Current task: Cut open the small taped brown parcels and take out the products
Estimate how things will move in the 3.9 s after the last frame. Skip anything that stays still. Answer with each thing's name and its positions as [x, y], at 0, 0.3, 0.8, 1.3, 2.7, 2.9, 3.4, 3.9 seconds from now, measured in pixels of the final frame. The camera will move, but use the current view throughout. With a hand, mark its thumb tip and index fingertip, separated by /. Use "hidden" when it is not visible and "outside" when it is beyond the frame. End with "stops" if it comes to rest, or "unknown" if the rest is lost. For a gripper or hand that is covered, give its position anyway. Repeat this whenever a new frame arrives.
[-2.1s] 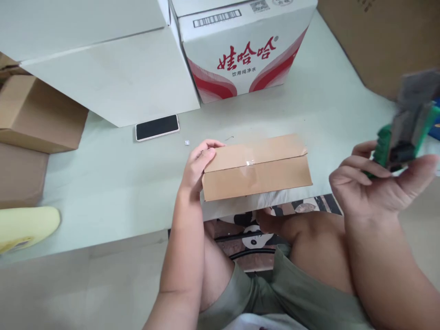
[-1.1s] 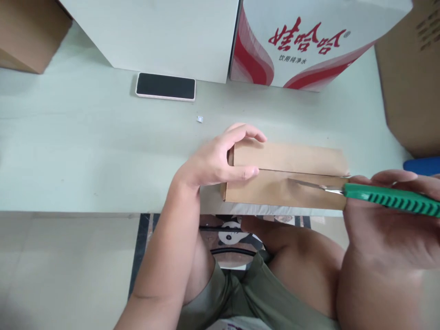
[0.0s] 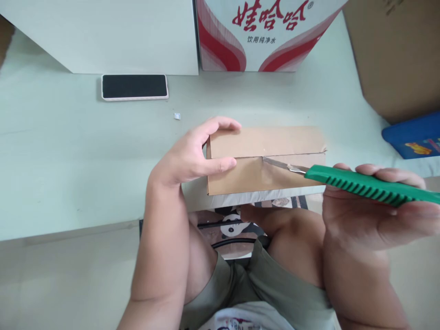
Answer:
green utility knife: [357, 184] [359, 182] [368, 177] [354, 162] [332, 137] stops
small brown cardboard parcel: [266, 159] [266, 160] [267, 159] [267, 160] [260, 158] [269, 159] [279, 165] [286, 169]
left hand: [237, 165]/[238, 132] [240, 164]/[239, 132] [241, 163]/[238, 131] [241, 165]/[238, 133] [231, 159]/[229, 168] [231, 164]/[219, 168] [237, 178]/[207, 170] [241, 203]/[214, 177]
right hand: [419, 193]/[387, 180] [421, 194]/[389, 176] [413, 184]/[384, 170] [403, 160]/[358, 153] [317, 153]/[313, 144] [358, 158]/[334, 155] [401, 216]/[315, 185] unknown

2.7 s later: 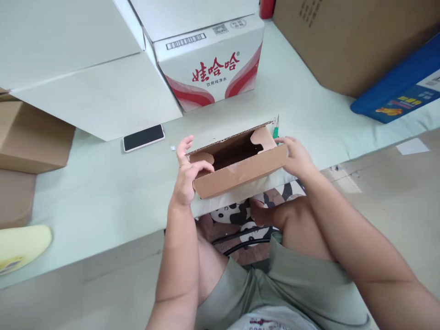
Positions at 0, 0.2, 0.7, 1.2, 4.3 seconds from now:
small brown cardboard parcel: [237, 161] [234, 160] [238, 163] [239, 164] [210, 138]
yellow snack box: hidden [229, 177] [229, 177] [229, 177] outside
left hand: [195, 167]/[207, 174] [192, 170]/[198, 176] [193, 176]/[188, 179] [195, 189]/[193, 182] outside/[173, 19]
right hand: [279, 145]/[276, 139] [294, 141]/[282, 143] [305, 173]/[264, 169] unknown

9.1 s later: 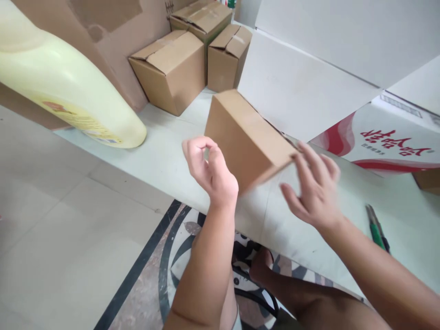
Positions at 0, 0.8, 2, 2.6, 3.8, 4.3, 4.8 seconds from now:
green utility knife: [377, 230] [408, 239] outside outside hidden hidden hidden
small brown cardboard parcel: [247, 142] [342, 226] [368, 240] [383, 245] [417, 261] [420, 256] [390, 245]
left hand: [208, 143]/[217, 152] [375, 213]/[353, 195] [370, 220]/[357, 204] [384, 225]/[362, 207] [391, 231]/[362, 225] [407, 251]/[366, 226] unknown
right hand: [279, 187]/[288, 151] [393, 244]/[398, 243] outside outside unknown

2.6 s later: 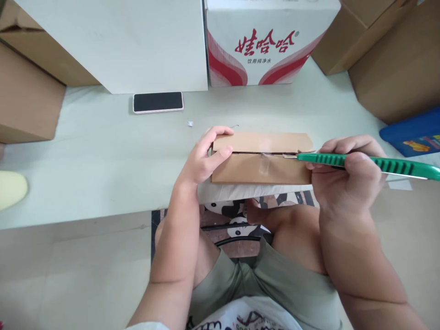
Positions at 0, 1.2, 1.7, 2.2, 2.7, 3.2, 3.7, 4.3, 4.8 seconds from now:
small brown cardboard parcel: [261, 158] [264, 161] [259, 156] [269, 154] [258, 159] [246, 160] [246, 168] hidden hidden
white Super Meal box: hidden [261, 150] [261, 150] [261, 150] [252, 158] [263, 154] [290, 106] [352, 132] [298, 217]
left hand: [234, 146]/[232, 136] [233, 149]/[234, 153] [228, 163]/[228, 154] unknown

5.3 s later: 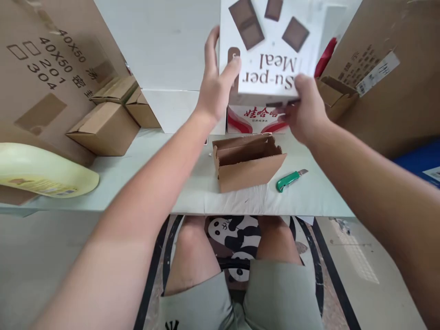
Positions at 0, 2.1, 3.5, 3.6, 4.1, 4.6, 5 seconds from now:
small brown cardboard parcel: [247, 162] [259, 140] [324, 123] [327, 123] [329, 119] [329, 115] [323, 113]
white Super Meal box: [272, 48] [311, 119] [303, 105] [303, 105] [303, 105] [303, 105] hidden
right hand: [287, 86]/[270, 92] [309, 123]/[306, 129] unknown

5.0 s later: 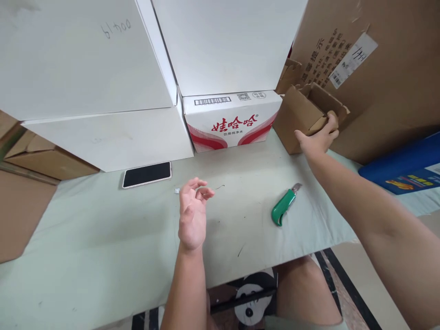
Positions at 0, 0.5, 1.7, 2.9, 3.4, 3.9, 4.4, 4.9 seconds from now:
small brown cardboard parcel: [22, 213] [22, 213] [22, 213] [53, 203] [39, 213] [70, 225] [220, 222] [202, 210]
left hand: [189, 207]/[197, 181] [189, 205]/[197, 180] [14, 287]/[40, 254] outside outside outside [143, 251]/[151, 223] [166, 218]/[169, 202]
right hand: [294, 134]/[327, 117] [299, 136]/[327, 125] [38, 293]/[32, 280] [39, 227]/[58, 225] [9, 273]/[0, 229] [56, 282]/[30, 246] [219, 274]/[200, 250] [291, 203]/[290, 197]

